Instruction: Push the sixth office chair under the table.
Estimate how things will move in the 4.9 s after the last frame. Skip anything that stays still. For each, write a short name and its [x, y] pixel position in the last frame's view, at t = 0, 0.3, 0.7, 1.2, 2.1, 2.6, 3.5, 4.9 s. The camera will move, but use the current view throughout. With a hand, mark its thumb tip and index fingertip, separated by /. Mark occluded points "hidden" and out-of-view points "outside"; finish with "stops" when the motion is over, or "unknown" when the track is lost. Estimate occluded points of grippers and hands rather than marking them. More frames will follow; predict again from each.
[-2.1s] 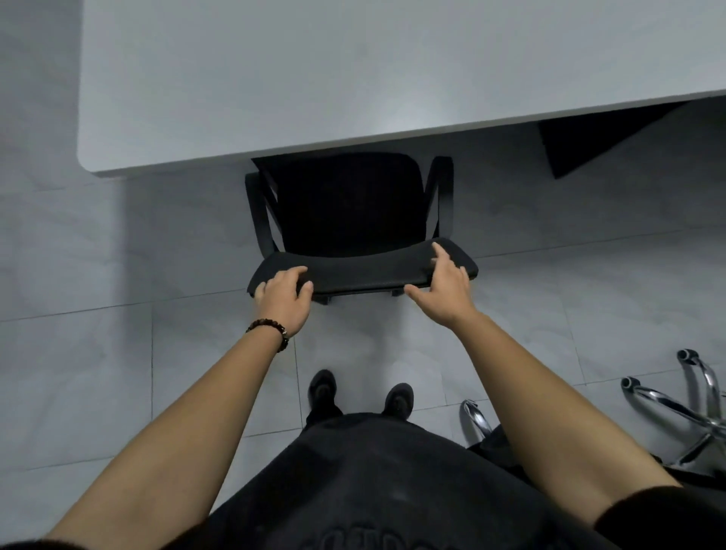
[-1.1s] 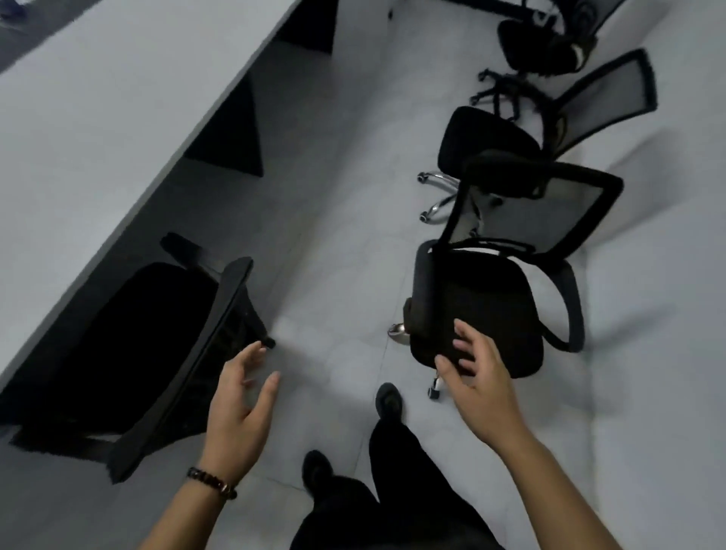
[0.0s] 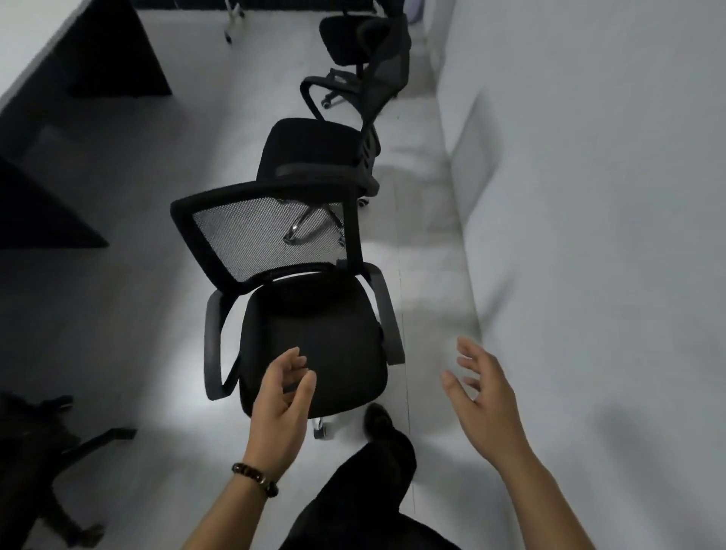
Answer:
black mesh office chair with chrome base: [301, 312] [301, 312] [301, 312] [292, 317] [316, 330] [312, 333] [213, 264] [46, 260]
left hand: [309, 375]/[300, 350] [322, 250]/[308, 235] [311, 205]/[287, 206] [325, 171]/[287, 197] [385, 332]/[363, 312] [358, 326]/[346, 344] [205, 213]/[204, 237] outside
right hand: [445, 375]/[457, 342] [428, 224]/[431, 198] [315, 145]/[307, 130] [219, 190]/[197, 195] [373, 243]/[365, 242] [376, 267]/[361, 255] [222, 173]/[231, 176] outside

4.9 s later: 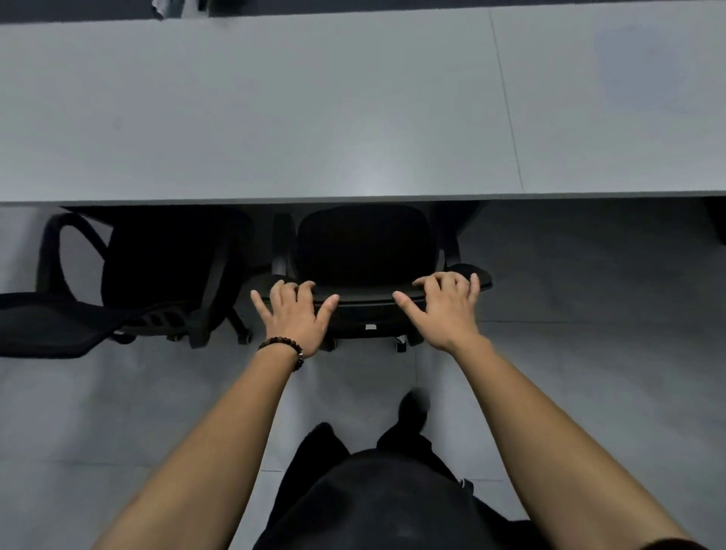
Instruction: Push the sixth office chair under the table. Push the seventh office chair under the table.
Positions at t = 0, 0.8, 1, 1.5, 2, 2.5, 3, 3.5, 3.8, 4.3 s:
left hand: [332, 295]/[310, 286] [321, 285]/[297, 281] [319, 273]/[296, 271] [283, 266]/[273, 247] [291, 389]/[297, 367] outside outside outside outside outside
right hand: [400, 291]/[419, 282] [407, 284]/[426, 276] [404, 269]/[422, 265] [413, 264]/[435, 245] [439, 486]/[457, 462] outside outside unknown

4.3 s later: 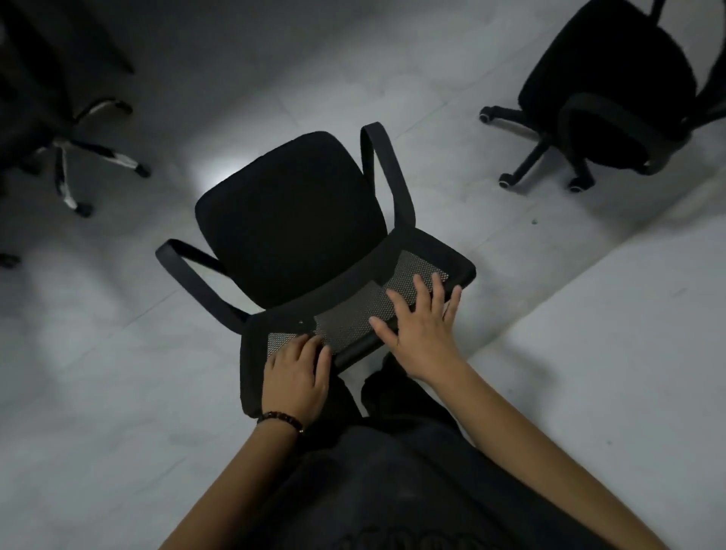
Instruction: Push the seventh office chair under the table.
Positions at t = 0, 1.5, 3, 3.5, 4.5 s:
black mesh office chair with chrome base: [318, 255] [210, 83] outside outside outside
left hand: [326, 349]/[321, 342] [129, 57]/[143, 78] outside outside outside
right hand: [376, 316]/[392, 287] [185, 13]/[218, 16] outside outside outside

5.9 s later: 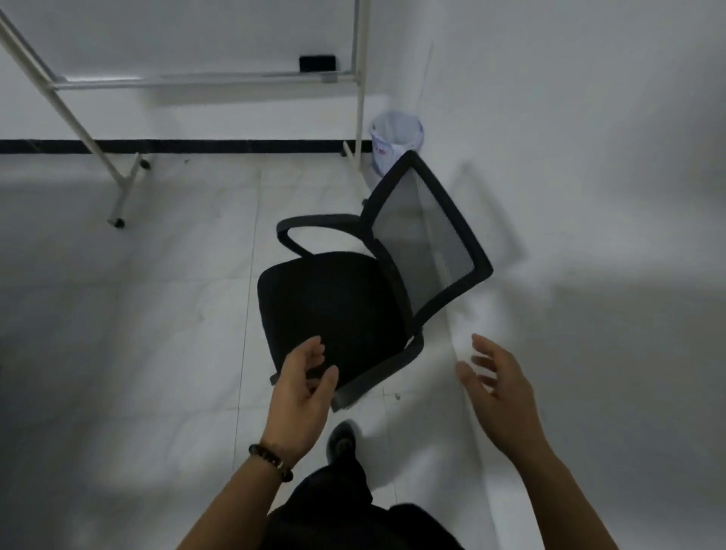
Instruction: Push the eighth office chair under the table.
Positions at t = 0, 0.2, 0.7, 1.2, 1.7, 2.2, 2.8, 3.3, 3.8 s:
black mesh office chair with black base: [357, 295] [357, 295] [357, 295] [343, 319] [251, 366] [188, 405] [37, 466] outside outside
left hand: [332, 369]/[322, 337] [370, 253]/[359, 225] [408, 234]/[393, 231] [422, 251]/[406, 257] [316, 376]/[304, 389] [215, 450]/[205, 468] outside outside outside
right hand: [461, 363]/[472, 334] [485, 260]/[494, 239] [440, 167]/[436, 156] [400, 187]/[392, 185] [321, 297]/[320, 280] [237, 360]/[239, 335] outside/[25, 391] outside outside

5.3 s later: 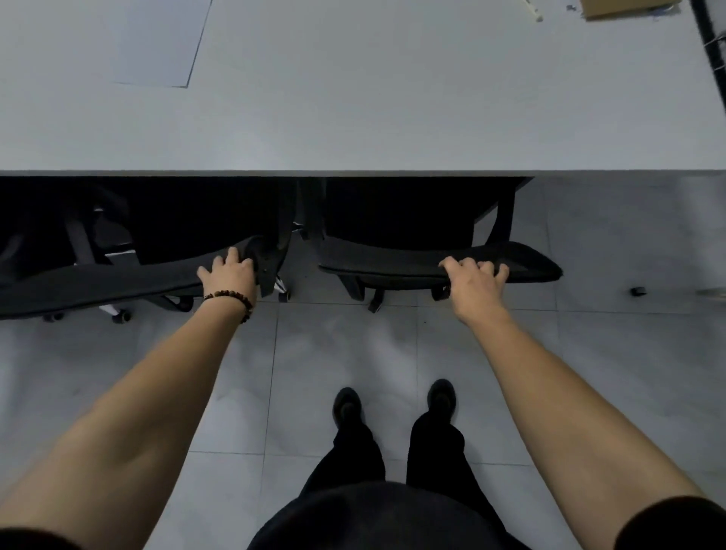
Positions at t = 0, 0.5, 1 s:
black mesh office chair with black base: [408, 232] [414, 242] [437, 246]
left hand: [239, 288]/[247, 264] [301, 266]/[283, 257] [382, 290]/[358, 277]
right hand: [463, 297]/[447, 264] [473, 316]/[452, 282] [482, 307]/[474, 287]

